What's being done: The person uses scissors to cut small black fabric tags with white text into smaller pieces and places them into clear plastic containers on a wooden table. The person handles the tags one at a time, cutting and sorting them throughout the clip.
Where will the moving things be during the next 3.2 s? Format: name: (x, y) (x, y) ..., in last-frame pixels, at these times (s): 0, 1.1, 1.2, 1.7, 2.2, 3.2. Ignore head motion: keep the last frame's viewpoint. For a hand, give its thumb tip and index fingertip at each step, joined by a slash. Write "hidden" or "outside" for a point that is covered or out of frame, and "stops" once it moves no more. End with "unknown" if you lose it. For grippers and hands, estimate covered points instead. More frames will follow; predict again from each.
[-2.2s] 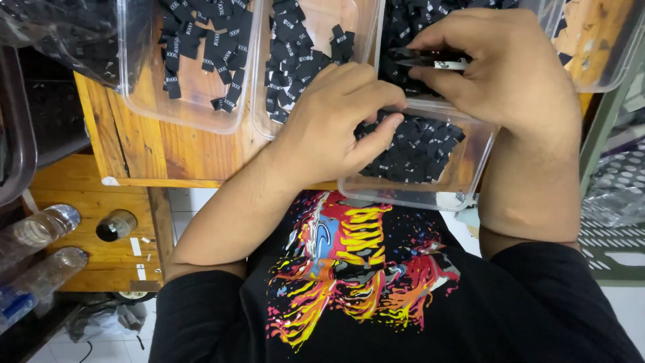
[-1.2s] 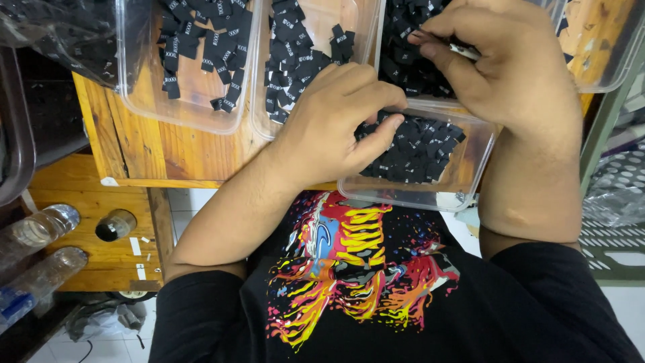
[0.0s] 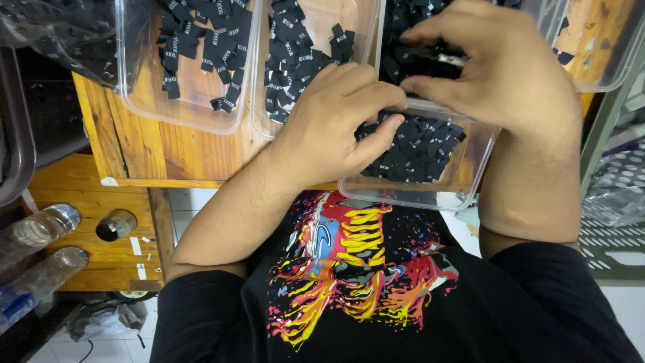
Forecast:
right hand: (403, 83)/(408, 38) (414, 53)/(425, 43) (414, 54)/(426, 40) (418, 56)/(417, 36) (413, 63)/(418, 32) (416, 59)/(422, 34)

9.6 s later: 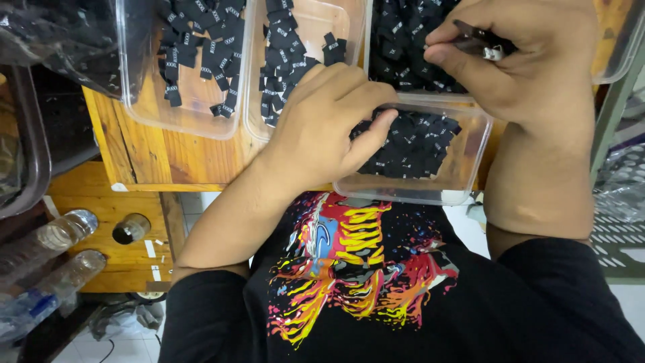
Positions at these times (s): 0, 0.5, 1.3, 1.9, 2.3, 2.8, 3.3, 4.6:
small black thread snips: (484, 42) (519, 45) (502, 77) (513, 79) (599, 49) (535, 35) (486, 23) outside
black fabric size tag: (424, 48) (443, 57) (421, 83) (437, 96) (513, 53) hidden hidden hidden
left hand: (392, 108)/(389, 102) (420, 79)/(435, 55) (416, 91)/(416, 74) (414, 105)/(433, 108) (410, 95)/(430, 93) (387, 84)/(394, 84) (389, 76)/(393, 75) (368, 70)/(356, 47)
right hand: (419, 37)/(438, 40) (447, 50)/(457, 50) (429, 84)/(449, 52) (446, 96)/(455, 69) (512, 48)/(544, 34) (612, 0)/(628, 28) (494, 36)/(494, 21) outside/(542, 36)

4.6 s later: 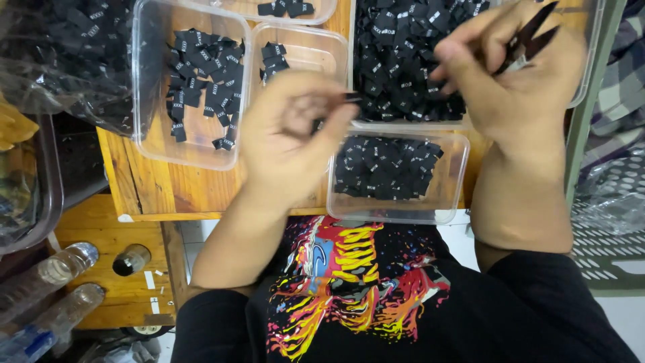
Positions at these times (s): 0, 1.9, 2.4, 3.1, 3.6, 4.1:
small black thread snips: (524, 46) (404, 83) (442, 59) (415, 36) (396, 56) (429, 17)
left hand: (349, 108)/(337, 91) (278, 328)/(241, 324) (346, 100)/(368, 104) (321, 83)/(336, 83) (323, 87)/(338, 87) (319, 91)/(334, 88)
right hand: (439, 42)/(493, 75) (391, 97)/(370, 59) (412, 54)/(409, 46) (414, 42)/(405, 12) (401, 70)/(379, 29) (444, 30)/outside

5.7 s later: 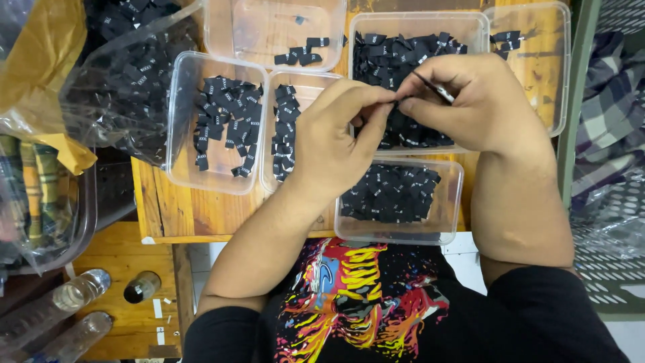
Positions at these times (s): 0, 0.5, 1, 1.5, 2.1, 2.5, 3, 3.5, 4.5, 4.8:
small black thread snips: (435, 88) (452, 82) (439, 91) (437, 91) (430, 99) (430, 101) (462, 53) (413, 86) (445, 77) (446, 95)
black fabric size tag: (396, 102) (381, 100) (388, 113) (385, 102) (383, 116) (379, 116) hidden hidden hidden hidden
black fabric size tag: hidden hidden hidden hidden hidden hidden hidden hidden (395, 76) (398, 89)
left hand: (385, 103)/(394, 98) (375, 124)/(376, 117) (378, 125)/(384, 114) (377, 129)/(374, 101) (366, 129)/(376, 124) (362, 132)/(370, 129) (214, 120)/(222, 113) (231, 112)/(218, 95) (372, 100)/(375, 76) (387, 95)/(397, 77)
right hand: (404, 102)/(403, 99) (417, 85)/(408, 40) (391, 105)/(392, 86) (389, 106)/(391, 85) (392, 109)/(385, 104) (387, 114)/(387, 97) (455, 53)/(438, 52) (407, 89)/(388, 76) (405, 89)/(407, 85) (405, 100)/(404, 101)

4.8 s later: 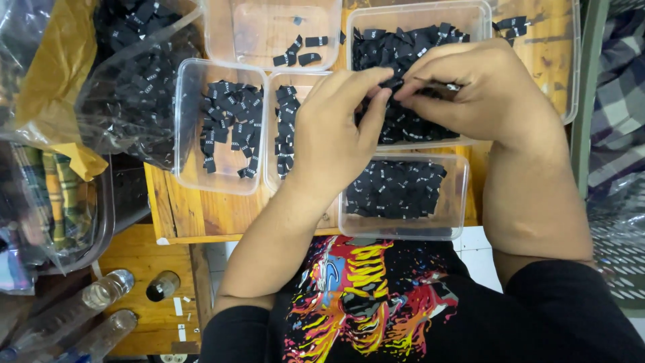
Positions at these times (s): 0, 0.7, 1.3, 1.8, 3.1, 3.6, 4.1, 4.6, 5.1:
small black thread snips: (443, 89) (454, 97) (445, 96) (439, 105) (392, 105) (400, 95) (409, 88) (410, 135) (434, 100)
black fabric size tag: (393, 85) (390, 113) (388, 117) (383, 126) hidden hidden hidden hidden hidden
black fabric size tag: hidden hidden hidden hidden hidden hidden (376, 95) (359, 141) hidden
left hand: (382, 91)/(390, 73) (369, 121)/(379, 122) (372, 129)/(387, 128) (372, 131)/(377, 133) (283, 115)/(288, 110) (286, 116)/(291, 111) (296, 118)/(300, 115) (358, 159)/(349, 142) (262, 124)/(275, 125)
right hand: (402, 95)/(400, 97) (404, 107)/(391, 92) (395, 115)/(394, 107) (390, 120)/(386, 104) (386, 110)/(359, 93) (380, 98)/(376, 94) (379, 96)/(384, 91) (370, 146)/(372, 136) (385, 105)/(389, 102)

